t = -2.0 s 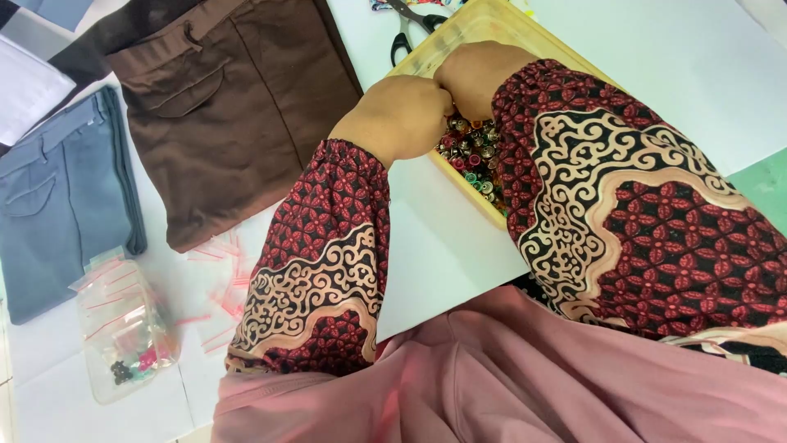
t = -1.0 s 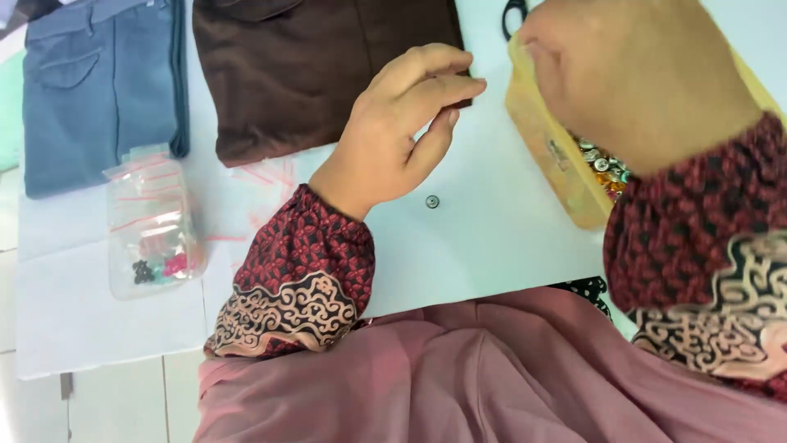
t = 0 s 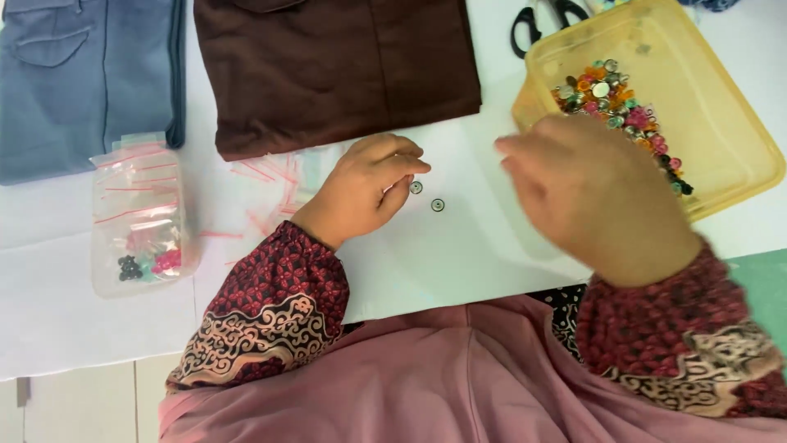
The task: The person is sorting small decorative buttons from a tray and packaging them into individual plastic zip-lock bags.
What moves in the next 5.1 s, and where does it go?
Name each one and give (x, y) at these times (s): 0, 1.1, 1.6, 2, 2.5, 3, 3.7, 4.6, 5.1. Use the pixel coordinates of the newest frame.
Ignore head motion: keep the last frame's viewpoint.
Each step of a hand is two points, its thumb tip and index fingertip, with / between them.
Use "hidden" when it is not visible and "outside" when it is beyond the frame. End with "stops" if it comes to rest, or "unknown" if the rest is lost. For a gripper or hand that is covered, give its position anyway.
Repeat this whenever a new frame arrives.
left hand: (403, 172)/(425, 171) (555, 93)/(573, 111) (550, 94)/(572, 108) (549, 93)/(571, 109) (547, 92)/(568, 110) (497, 109)/(549, 94) (395, 190)/(411, 181) (575, 85)/(556, 104) (566, 81)/(545, 100)
right hand: (515, 160)/(509, 149) (587, 112)/(584, 119) (592, 107)/(581, 116) (590, 108)/(576, 118) (587, 104)/(591, 116) unknown

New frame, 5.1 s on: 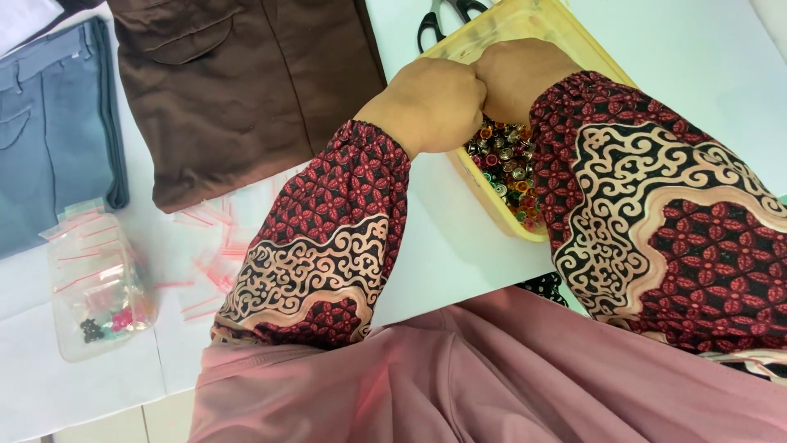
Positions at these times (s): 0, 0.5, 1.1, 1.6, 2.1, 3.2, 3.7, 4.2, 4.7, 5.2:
left hand: (464, 110)/(452, 129) (382, 145)/(419, 115) (333, 231)/(348, 218) (334, 199)/(358, 186) (448, 122)/(442, 140) (391, 138)/(414, 119) (288, 217)/(304, 217) (307, 218)/(316, 215) (355, 178)/(378, 177) (435, 134)/(455, 135)
right hand: (502, 95)/(502, 108) (446, 99)/(451, 103) (369, 208)/(373, 204) (403, 148)/(400, 146) (494, 102)/(485, 120) unknown

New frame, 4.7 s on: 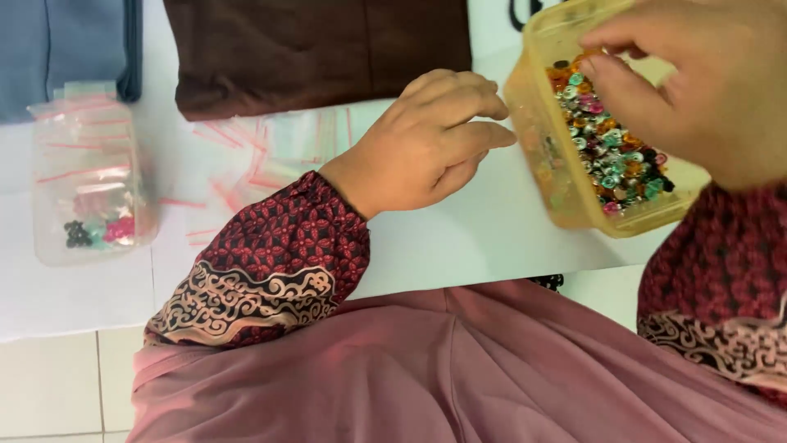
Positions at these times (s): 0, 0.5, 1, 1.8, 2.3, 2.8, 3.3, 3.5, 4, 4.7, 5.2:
dark brown button: hidden hidden hidden (446, 141) (418, 137) (399, 134) (398, 142) (397, 144) (396, 151) stops
left hand: (480, 132)/(508, 138) (565, 103)/(586, 109) (566, 98)/(587, 107) (387, 143)/(402, 145) (371, 137)/(382, 136) (378, 146)/(389, 140) (396, 139)/(408, 133) (497, 153)/(515, 127) (575, 168)/(584, 158) (572, 165)/(589, 157) (392, 140)/(413, 131)
right hand: (590, 61)/(583, 47) (574, 96)/(554, 104) (570, 107)/(569, 111) (525, 76)/(528, 83) (397, 142)/(399, 145) (472, 145)/(448, 134) (579, 138)/(549, 134) (658, 118)/(620, 103) (620, 123)/(583, 121) (592, 138)/(584, 144) (497, 156)/(495, 146)

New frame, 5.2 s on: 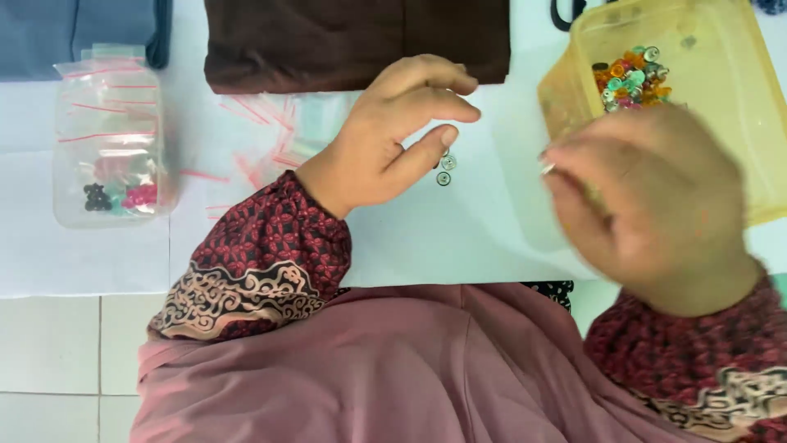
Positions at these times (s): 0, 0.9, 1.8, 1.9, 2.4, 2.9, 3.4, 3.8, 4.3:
round silver-backed button: (547, 166) (433, 129) stops
left hand: (452, 126)/(476, 118) (385, 132)/(403, 133) (391, 144)/(413, 141) (391, 145)/(413, 142) (407, 149)/(419, 139) (400, 153)/(430, 160) (387, 140)/(426, 142) (291, 84)/(317, 77) (279, 118)/(292, 113)
right hand: (560, 152)/(559, 141) (443, 127)/(436, 127) (456, 132)/(444, 126) (454, 135)/(443, 125) (451, 137)/(443, 128) (449, 137)/(444, 129) (448, 131)/(444, 131) (459, 112)/(446, 109) (359, 150)/(348, 122)

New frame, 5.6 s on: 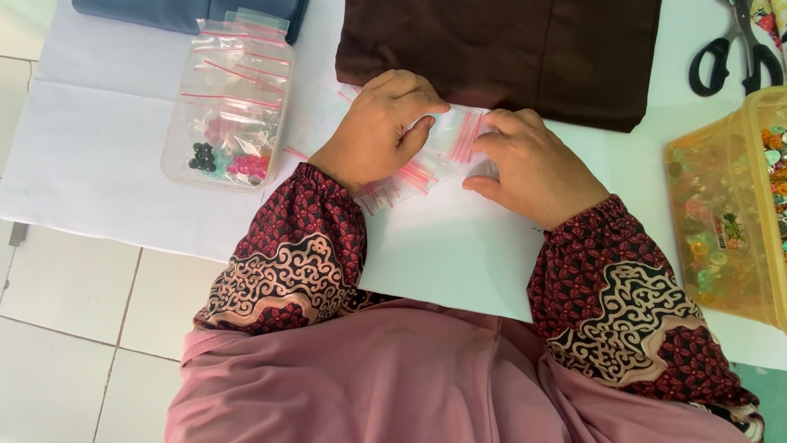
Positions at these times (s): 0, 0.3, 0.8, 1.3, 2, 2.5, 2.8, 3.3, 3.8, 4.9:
small clear zip-lock bag: (472, 141) (465, 160) (551, 98) (580, 89) (545, 75) (573, 43) (548, 58) (564, 56) (560, 86) (551, 90)
left hand: (422, 116)/(447, 110) (423, 116)/(447, 112) (487, 175)/(484, 152) (505, 134)/(511, 93) (495, 92)/(487, 97) (513, 117)/(535, 99) (524, 122)/(549, 94) (531, 129)/(547, 101) (532, 138)/(535, 113) (523, 125)/(532, 108)
right hand: (469, 187)/(473, 157) (483, 178)/(467, 164) (568, 105)/(558, 93) (575, 109)/(584, 90) (604, 105)/(623, 79) (520, 125)/(531, 112) (540, 113)/(547, 106) (545, 112)/(545, 110) (530, 123)/(536, 122) (543, 109)/(530, 118)

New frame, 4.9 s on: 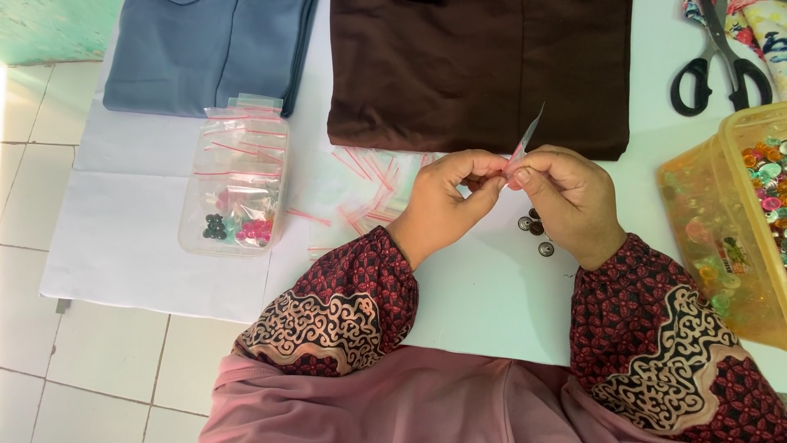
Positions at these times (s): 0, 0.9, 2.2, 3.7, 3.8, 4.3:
small clear zip-lock bag: (524, 145) (526, 147) (530, 148) (507, 142) (502, 139) (487, 144)
left hand: (503, 177)/(509, 163) (509, 182)/(512, 167) (514, 185)/(513, 165) (494, 174)/(503, 172) (496, 177)/(501, 174) (506, 181)/(507, 180)

